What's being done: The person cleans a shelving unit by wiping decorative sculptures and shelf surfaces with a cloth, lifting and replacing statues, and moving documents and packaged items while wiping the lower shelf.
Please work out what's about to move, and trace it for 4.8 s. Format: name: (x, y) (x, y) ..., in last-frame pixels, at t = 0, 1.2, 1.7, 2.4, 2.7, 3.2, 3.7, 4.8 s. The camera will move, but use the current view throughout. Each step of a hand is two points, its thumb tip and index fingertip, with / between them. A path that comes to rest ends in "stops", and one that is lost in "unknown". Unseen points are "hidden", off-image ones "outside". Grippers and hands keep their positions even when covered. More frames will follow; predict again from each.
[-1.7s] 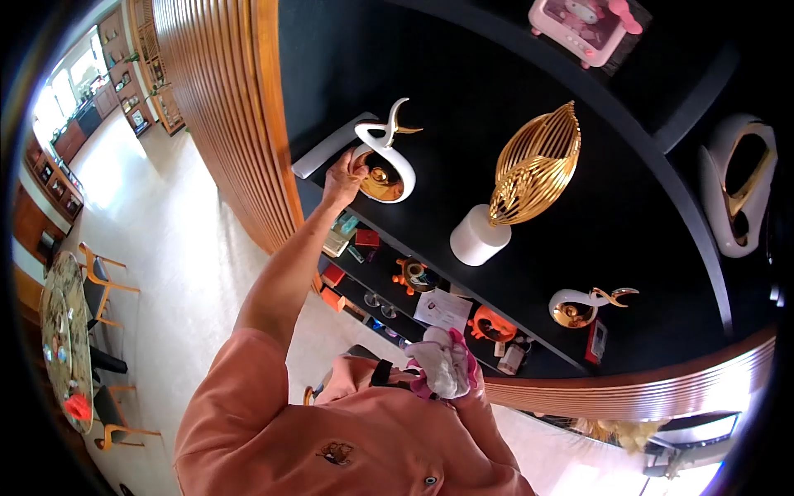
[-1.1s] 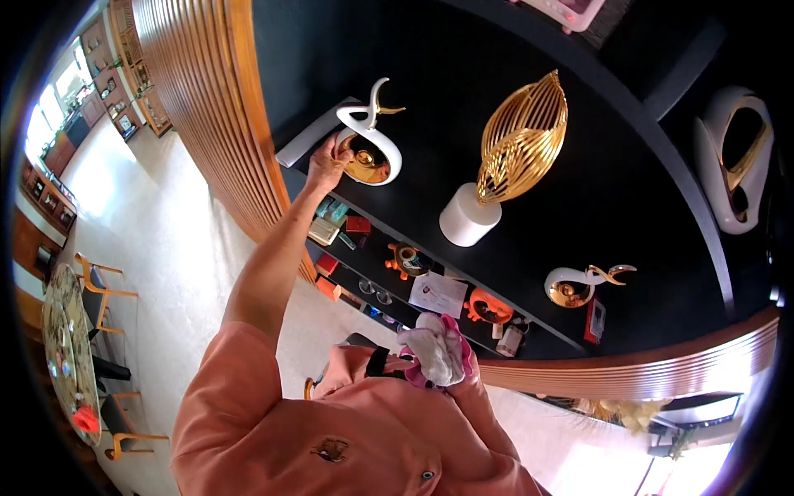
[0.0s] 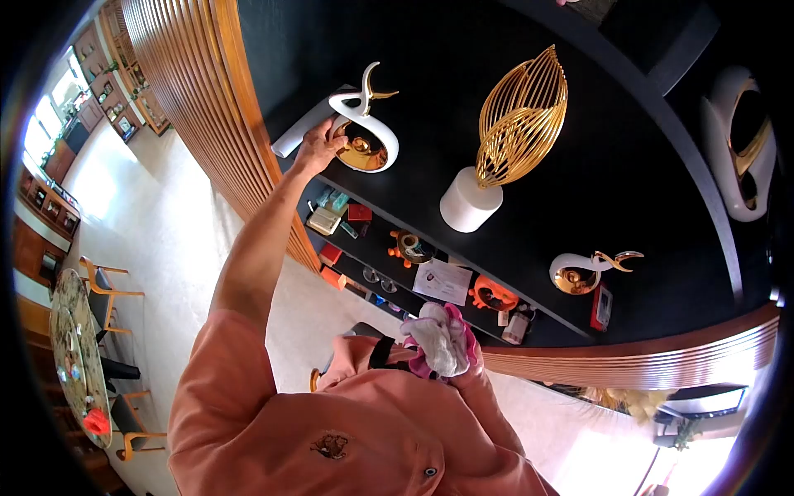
pink and white cleaning cloth: (439, 340) (440, 340) (432, 338) (502, 352) (498, 351) (492, 352) (511, 365) (520, 381)
left hand: (345, 137)/(340, 121) (338, 142)/(334, 118) (368, 202)/(366, 193) (480, 226)/(471, 174) (481, 228)/(470, 175) (483, 230)/(473, 177) (524, 277)/(526, 263) (566, 276)/(575, 256)
right hand: (432, 335)/(413, 324) (458, 323)/(429, 319) (449, 318)/(429, 307) (527, 338)/(514, 320) (521, 337)/(509, 321) (489, 353)/(476, 333) (533, 353)/(514, 343) (538, 373)/(522, 360)

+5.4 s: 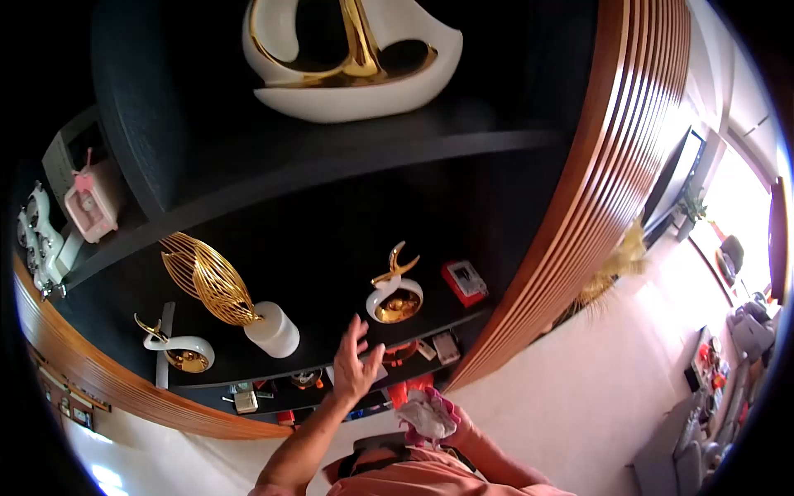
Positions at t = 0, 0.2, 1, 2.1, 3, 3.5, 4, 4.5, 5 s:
pink and white cleaning cloth: (428, 415) (422, 412) (347, 365) (338, 360) (352, 350) (381, 395) (411, 436) (491, 462) (566, 423)
wooden chair with gray seat: (370, 447) (370, 447) (370, 447) (370, 447) (370, 447) (370, 447) (370, 447) (428, 483) (427, 478)
left hand: (383, 348)/(356, 316) (385, 376)/(367, 344) (372, 481)/(366, 478) outside outside unknown
right hand: (438, 397)/(411, 403) (432, 391)/(404, 398) (345, 372)/(333, 359) (339, 362)/(321, 346) (353, 347)/(331, 339) unknown

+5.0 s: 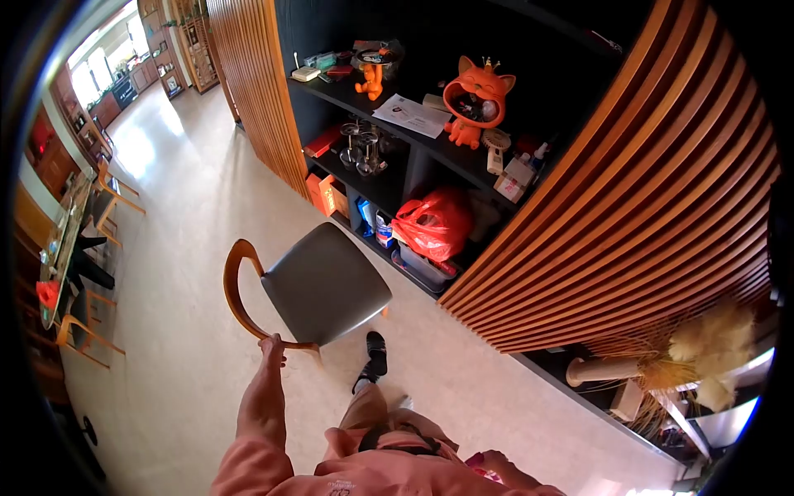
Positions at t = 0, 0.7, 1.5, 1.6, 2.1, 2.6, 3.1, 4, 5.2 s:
pink and white cleaning cloth: (481, 466) (464, 466) (437, 457) (437, 453) (418, 426) (431, 354) (441, 298) (393, 194) (407, 154)
wooden chair with gray seat: (313, 288) (314, 289) (246, 333) (238, 340) (234, 352) (229, 327) (229, 327) hidden hidden
white paper documents with photo card: (412, 115) (412, 115) (412, 115) (412, 115) (412, 115) (412, 115) (412, 115) (414, 116) (406, 132)
left hand: (275, 335)/(271, 344) (254, 314)/(256, 319) (191, 377)/(197, 380) (188, 391)/(193, 393) (190, 403)/(193, 410) (271, 287)/(261, 281) (353, 127)/(354, 133) (379, 112)/(374, 121) (391, 127)/(389, 107)
right hand: (469, 465)/(476, 465) (454, 462)/(461, 462) (424, 455)/(436, 453) (424, 452)/(435, 450) (404, 425)/(416, 422) (423, 352)/(431, 351) (436, 296)/(441, 297) (390, 190)/(399, 193) (404, 142)/(403, 151)

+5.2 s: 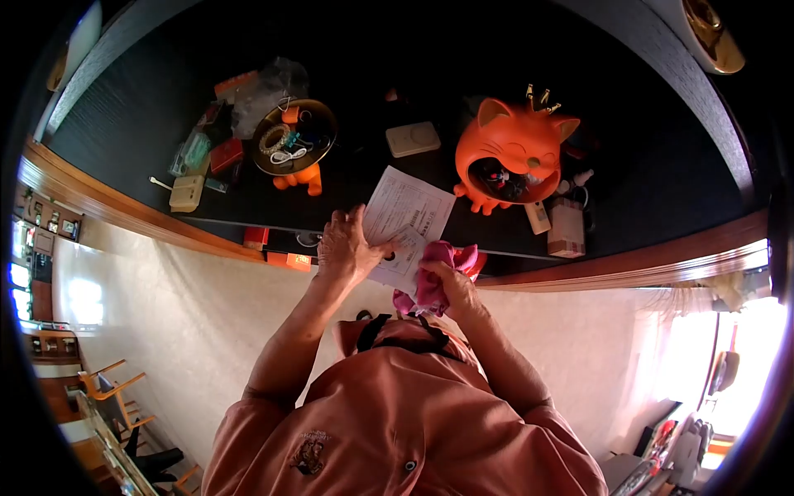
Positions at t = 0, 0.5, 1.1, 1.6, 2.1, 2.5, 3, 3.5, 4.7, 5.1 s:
pink and white cleaning cloth: (437, 275) (456, 265) (460, 249) (395, 206) (403, 197) (405, 172) (378, 196) (399, 281) (459, 360) (466, 363)
white paper documents with photo card: (404, 227) (395, 242) (336, 287) (318, 300) (316, 291) (312, 305) (308, 305) (321, 291) (404, 169) (410, 170)
white rectangular power bank: (412, 139) (412, 139) (412, 139) (412, 139) (412, 139) (399, 149) (378, 166) (412, 244) (483, 316) (466, 308)
left hand: (392, 248)/(359, 207) (373, 245)/(375, 243) (325, 293)/(328, 290) (306, 308)/(311, 302) (301, 301)/(310, 291) (298, 314)/(307, 304) (295, 312)/(306, 303) (309, 298)/(314, 292) (399, 164)/(387, 149) (398, 169)/(403, 149)
right hand: (425, 262)/(422, 264) (431, 273)/(435, 263) (431, 261)/(442, 233) (391, 232)/(380, 204) (403, 198)/(405, 183) (399, 144)/(401, 133) (384, 186)/(385, 149) (391, 270)/(430, 227) (445, 352)/(521, 302) (465, 327)/(497, 275)

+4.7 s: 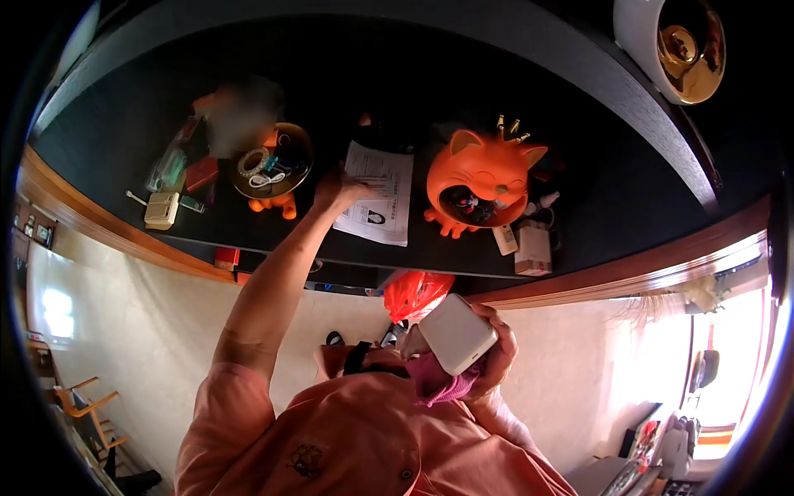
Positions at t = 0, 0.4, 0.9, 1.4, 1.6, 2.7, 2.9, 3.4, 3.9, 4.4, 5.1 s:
pink and white cleaning cloth: (437, 376) (444, 378) (449, 379) (399, 293) (372, 219) (311, 223) (297, 249) (439, 264) (416, 293) (337, 333) (272, 308)
white rectangular power bank: (457, 334) (441, 327) (441, 333) hidden hidden hidden (392, 182) stops
small teal lighter: (191, 203) (191, 203) (191, 203) (191, 203) (191, 203) (191, 203) (191, 203) (191, 203) (191, 203) (191, 203) (194, 184)
left hand: (371, 188)/(360, 173) (371, 194)/(377, 174) (379, 195)/(372, 182) (344, 207)/(351, 210) (321, 228)/(338, 227) (351, 310)/(362, 307) (368, 319)/(376, 319) (323, 364)/(328, 358) (327, 353)/(330, 351) (179, 247)/(181, 233) (197, 189)/(195, 190)
right hand: (422, 369)/(492, 319) (441, 345)/(468, 295) (442, 348)/(462, 300) (390, 261)/(387, 240) (357, 190)/(368, 179) (319, 227)/(313, 208) (306, 260)/(292, 246) (451, 284)/(439, 265) (427, 314)/(410, 299) (339, 340)/(330, 316) (277, 312)/(273, 289)

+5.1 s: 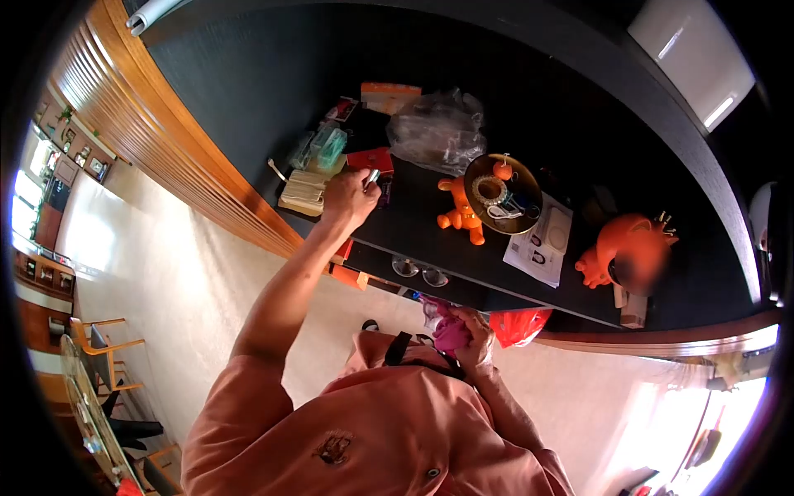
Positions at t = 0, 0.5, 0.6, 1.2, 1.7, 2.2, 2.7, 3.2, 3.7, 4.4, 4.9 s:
pink and white cleaning cloth: (447, 327) (453, 325) (452, 326) (453, 332) (398, 221) (398, 220) (397, 217) (397, 214) (397, 214) (393, 215) (378, 216)
small teal lighter: (371, 179) (395, 191) (389, 171) hidden hidden hidden hidden hidden hidden hidden hidden
small red box: (370, 161) (370, 162) (368, 159) (358, 157) (357, 162) (355, 169) (353, 178) stops
clear plastic bag with packaged items: (437, 131) (437, 131) (437, 131) (437, 131) (437, 131) (450, 132) (433, 130) (410, 113) (391, 104) (381, 123) (354, 130)
left hand: (375, 185)/(369, 185) (384, 195)/(386, 175) (378, 180)/(380, 159) (378, 167)/(366, 148) (380, 163)/(372, 147) (432, 156)/(437, 118) (424, 145)/(429, 120) (401, 118)/(405, 108) (366, 104)/(379, 102) (363, 149)/(366, 141) (337, 162)/(344, 149)
right hand: (450, 332)/(453, 310) (456, 330)/(459, 310) (456, 330)/(460, 311) (453, 336)/(459, 313) (383, 248)/(386, 207) (382, 252)/(384, 207) (380, 251)/(383, 206) (380, 251)/(383, 208) (379, 249)/(385, 205) (374, 229)/(392, 187) (371, 217)/(391, 170)

